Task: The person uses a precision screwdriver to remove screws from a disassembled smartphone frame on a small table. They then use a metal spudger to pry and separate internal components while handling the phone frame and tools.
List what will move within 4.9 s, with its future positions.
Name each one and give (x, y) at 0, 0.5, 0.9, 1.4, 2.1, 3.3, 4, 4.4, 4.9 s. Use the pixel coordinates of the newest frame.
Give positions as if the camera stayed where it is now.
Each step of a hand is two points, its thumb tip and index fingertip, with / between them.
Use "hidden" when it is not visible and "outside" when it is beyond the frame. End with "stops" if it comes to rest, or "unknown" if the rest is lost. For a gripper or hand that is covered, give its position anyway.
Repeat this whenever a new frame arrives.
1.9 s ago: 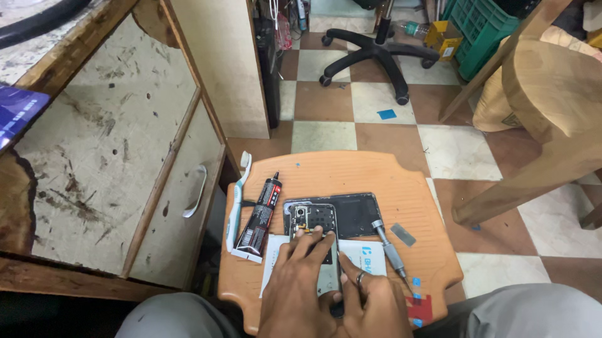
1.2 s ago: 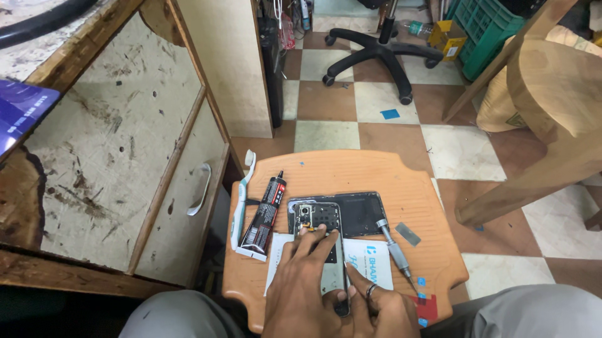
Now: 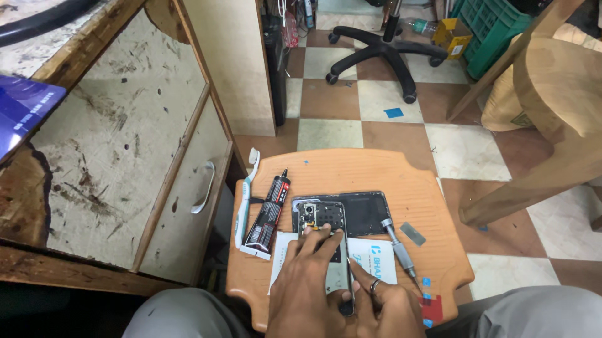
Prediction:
left hand: (344, 294)/(340, 230) (338, 295)/(339, 231) (344, 302)/(338, 233) (334, 307)/(339, 234) (337, 308)/(339, 235) (337, 309)/(339, 235) (338, 299)/(339, 232) (337, 306)/(341, 234) (341, 309)/(340, 233)
right hand: (358, 284)/(355, 264) (354, 280)/(354, 259) (359, 289)/(356, 268) (358, 278)/(351, 255) (359, 283)/(353, 264) (357, 281)/(354, 259) (355, 280)/(351, 258) (352, 272)/(350, 250) (360, 282)/(355, 261)

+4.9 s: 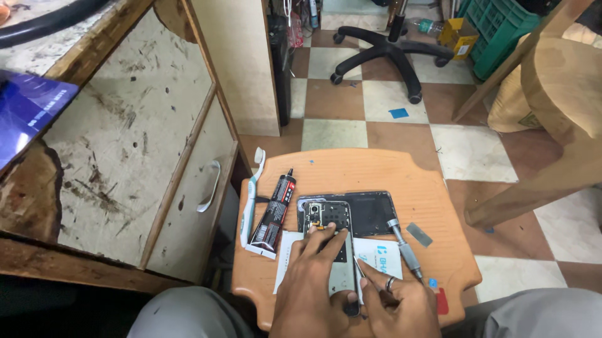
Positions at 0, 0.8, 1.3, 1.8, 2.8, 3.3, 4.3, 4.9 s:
thin metal spudger: (368, 284) (363, 276) (371, 275) (385, 278) (384, 278) (383, 279) (385, 294) (378, 305)
left hand: (346, 305)/(346, 230) (342, 303)/(346, 231) (344, 308)/(343, 232) (345, 309)/(344, 231) (344, 312)/(345, 233) (337, 313)/(343, 236) (345, 301)/(343, 247) (343, 307)/(331, 223)
right hand: (365, 280)/(360, 259) (360, 277)/(356, 253) (358, 270)/(358, 260) (375, 281)/(376, 261) (378, 279)/(373, 257) (384, 292)/(370, 263) (378, 302)/(380, 282) (368, 317)/(374, 288)

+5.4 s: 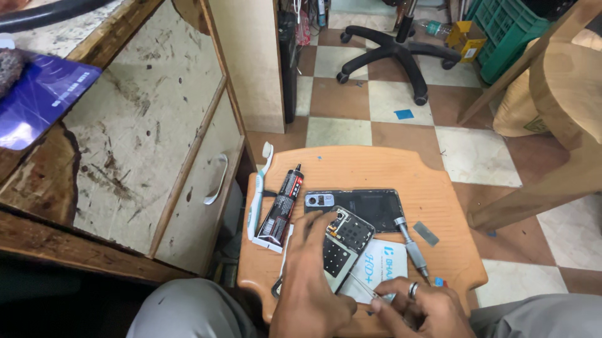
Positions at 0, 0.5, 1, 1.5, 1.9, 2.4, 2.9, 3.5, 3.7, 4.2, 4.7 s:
thin metal spudger: (378, 300) (375, 298) (373, 295) (370, 295) (420, 298) (394, 292) (397, 290) (469, 242) (457, 257) (356, 302) (355, 303)
white packet with blue lettering: (368, 269) (368, 269) (368, 269) (368, 269) (364, 282) (379, 273) stops
left hand: (353, 300)/(334, 210) (351, 304)/(338, 216) (352, 299)/(327, 204) (354, 299)/(326, 206) (345, 305)/(349, 232) (360, 295)/(364, 282) (359, 295)/(358, 291) (372, 306)/(361, 303) (377, 313)/(367, 307) (341, 277)/(313, 219) (342, 278)/(331, 224)
right hand: (381, 309)/(382, 299) (380, 304)/(379, 303) (379, 301)/(379, 294) (376, 307)/(376, 308) (393, 295)/(393, 272) (406, 300)/(397, 288) (411, 296)/(402, 278) (485, 259)/(482, 249) (461, 270)/(460, 266) (363, 312)/(367, 294) (363, 314)/(364, 301)

